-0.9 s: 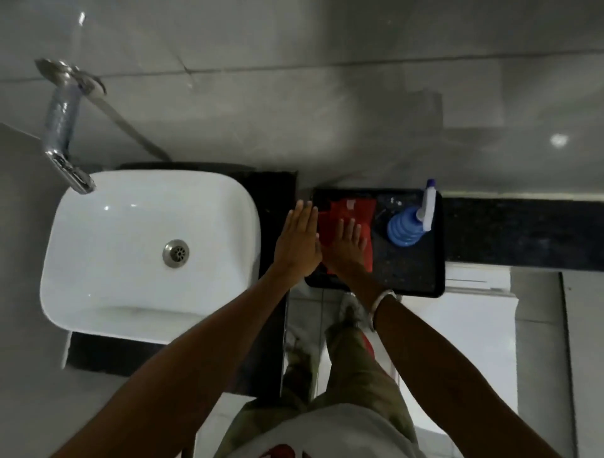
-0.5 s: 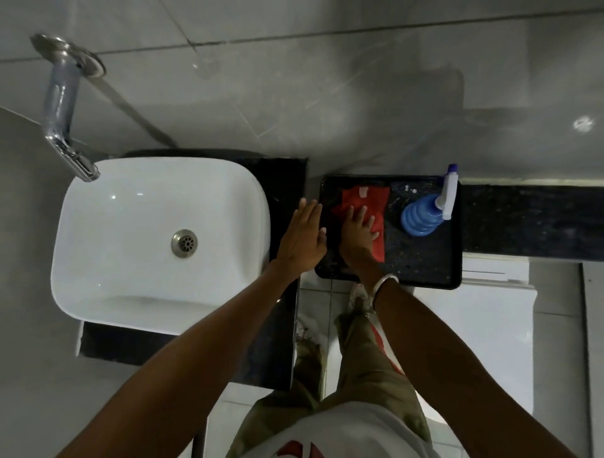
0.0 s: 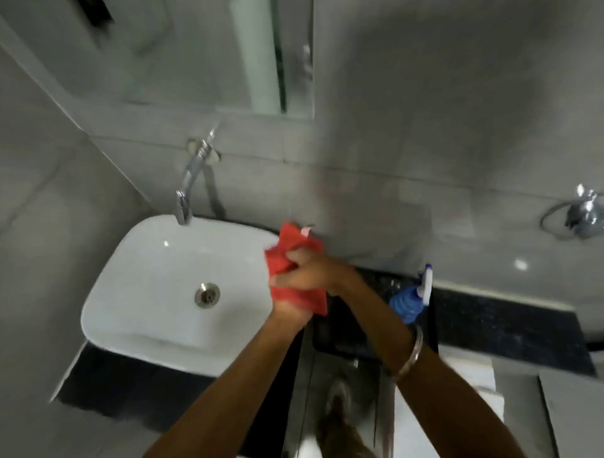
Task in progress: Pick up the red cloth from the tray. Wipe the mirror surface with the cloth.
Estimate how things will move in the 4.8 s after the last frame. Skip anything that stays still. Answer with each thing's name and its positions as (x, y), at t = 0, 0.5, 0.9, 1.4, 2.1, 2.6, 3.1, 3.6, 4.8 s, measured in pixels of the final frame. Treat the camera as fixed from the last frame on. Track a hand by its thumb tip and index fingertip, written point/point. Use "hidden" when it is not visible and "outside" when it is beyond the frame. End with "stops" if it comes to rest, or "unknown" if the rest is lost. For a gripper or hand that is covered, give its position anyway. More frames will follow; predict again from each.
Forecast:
red cloth: (296, 268) outside hidden hidden outside outside outside outside hidden
right hand: (275, 282)/(284, 278) outside unknown

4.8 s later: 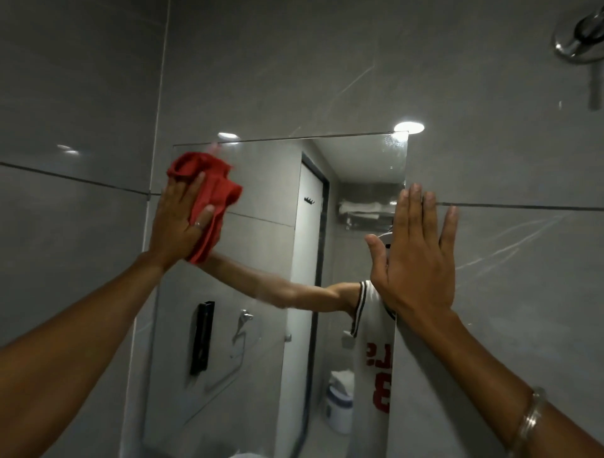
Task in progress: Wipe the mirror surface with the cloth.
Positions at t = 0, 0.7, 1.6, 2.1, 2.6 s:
red cloth: (204, 200) (221, 370) outside outside (373, 271)
left hand: (209, 205)/(198, 174) (227, 388)/(218, 349) outside outside (379, 275)/(356, 241)
right hand: (371, 235)/(412, 192) (380, 378)/(412, 333) outside/(472, 450) outside outside

